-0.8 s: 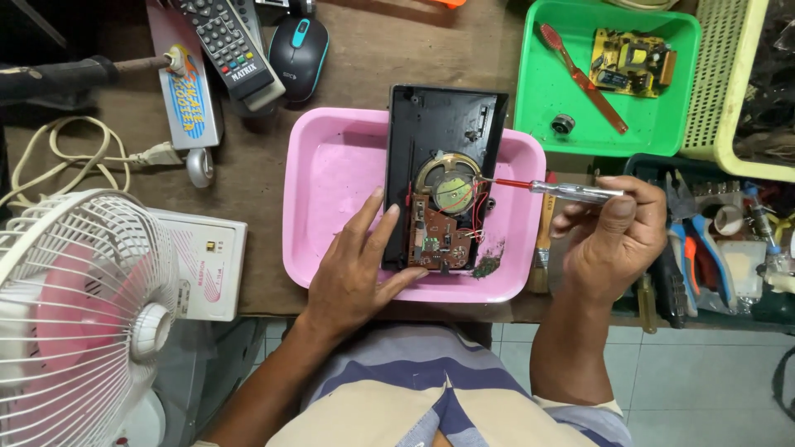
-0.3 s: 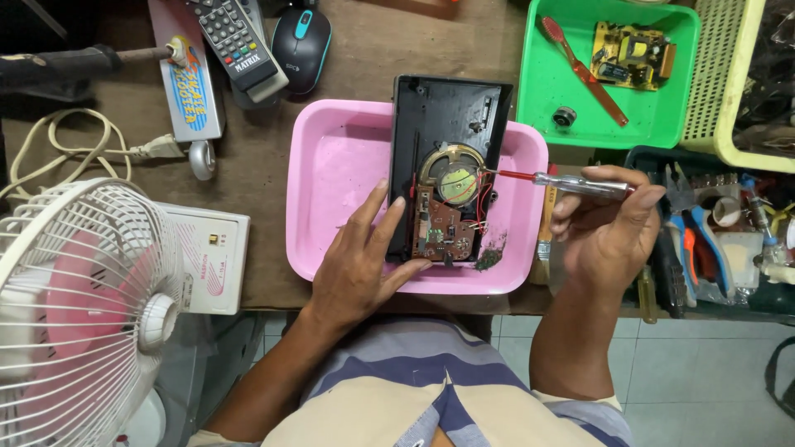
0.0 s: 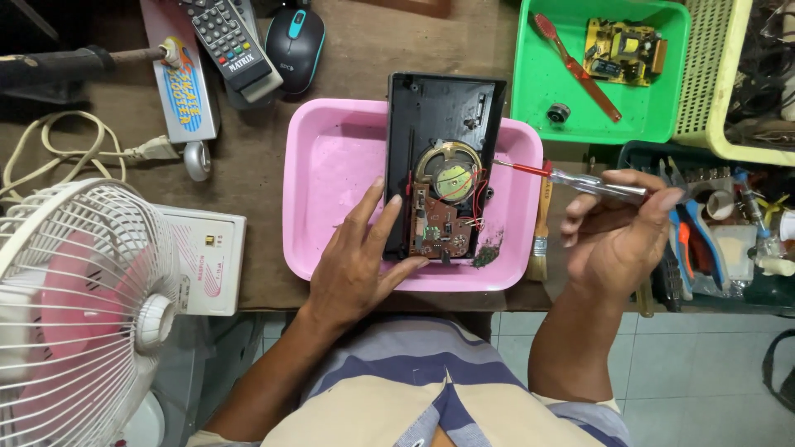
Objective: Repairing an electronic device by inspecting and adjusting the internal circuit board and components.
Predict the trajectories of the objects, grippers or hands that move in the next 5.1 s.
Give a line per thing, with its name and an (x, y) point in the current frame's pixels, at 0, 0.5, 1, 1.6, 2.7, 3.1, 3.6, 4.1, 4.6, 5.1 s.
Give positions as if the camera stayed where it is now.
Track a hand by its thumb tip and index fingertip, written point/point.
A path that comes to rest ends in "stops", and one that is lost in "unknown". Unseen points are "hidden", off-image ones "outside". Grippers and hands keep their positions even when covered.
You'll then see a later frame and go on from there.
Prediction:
clear-handled tester screwdriver with red shaft: (571, 180) (561, 191) (554, 190) (554, 189) (554, 187) (554, 187) (568, 198) (555, 208) (546, 213) (545, 214)
right hand: (678, 200)/(614, 178) (661, 200)/(598, 186) (653, 196)/(589, 183) (650, 195)/(586, 183) (649, 191)/(587, 180) (650, 192)/(588, 181) (671, 209)/(603, 193) (650, 228)/(589, 203) (633, 245)/(579, 213) (626, 248)/(579, 214)

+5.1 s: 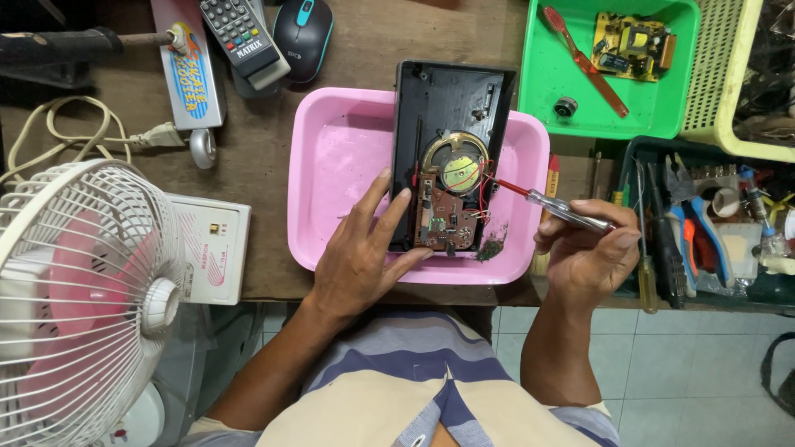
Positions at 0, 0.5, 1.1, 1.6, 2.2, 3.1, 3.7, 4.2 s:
right hand: (631, 238)/(584, 206) (629, 240)/(581, 207) (629, 238)/(582, 206) (631, 240)/(583, 207) (650, 245)/(596, 212) (633, 242)/(584, 209) stops

